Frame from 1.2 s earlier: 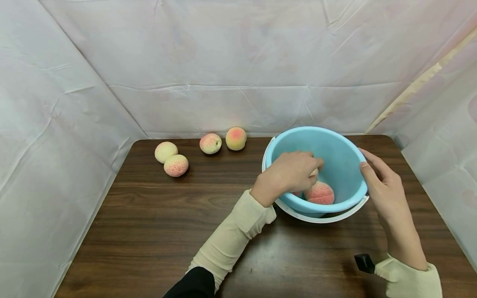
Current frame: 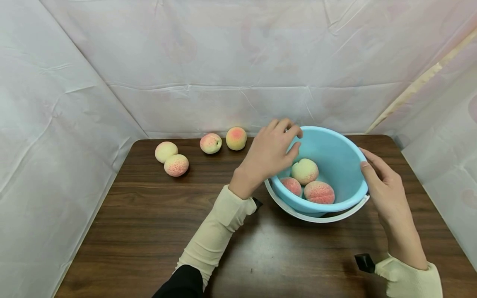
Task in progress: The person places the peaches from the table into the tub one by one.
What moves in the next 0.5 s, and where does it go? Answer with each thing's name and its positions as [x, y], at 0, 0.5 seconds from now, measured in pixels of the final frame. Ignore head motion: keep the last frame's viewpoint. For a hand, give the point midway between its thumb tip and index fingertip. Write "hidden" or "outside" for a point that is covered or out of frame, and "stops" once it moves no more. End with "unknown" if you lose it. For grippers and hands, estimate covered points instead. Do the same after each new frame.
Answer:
left hand: [299, 141] [277, 130]

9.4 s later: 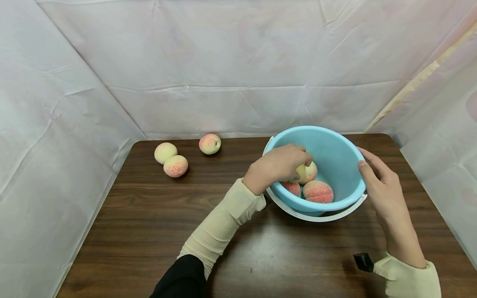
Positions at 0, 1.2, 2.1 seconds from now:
left hand: [303, 173] [305, 157] [280, 133]

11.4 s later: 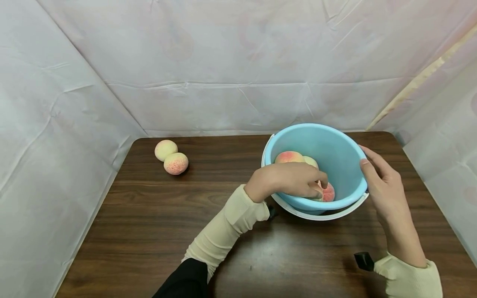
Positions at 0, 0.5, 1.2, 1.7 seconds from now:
left hand: [324, 193] [323, 188] [316, 178] [309, 176]

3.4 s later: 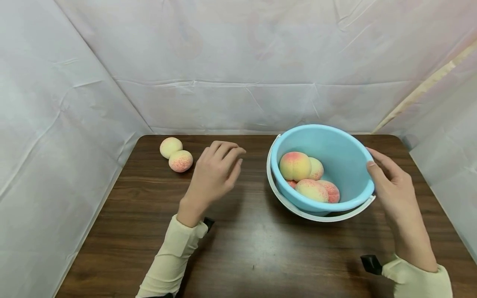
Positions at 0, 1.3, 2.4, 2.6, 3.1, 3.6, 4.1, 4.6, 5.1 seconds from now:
cream and red speckled peach: [180, 161] hidden [181, 159] [181, 159] [184, 161] [189, 159] [199, 155] [215, 146] [231, 138]
left hand: [240, 156] [193, 159] [186, 156] [186, 156] [191, 159] [196, 157] [208, 154] [224, 145] [241, 136]

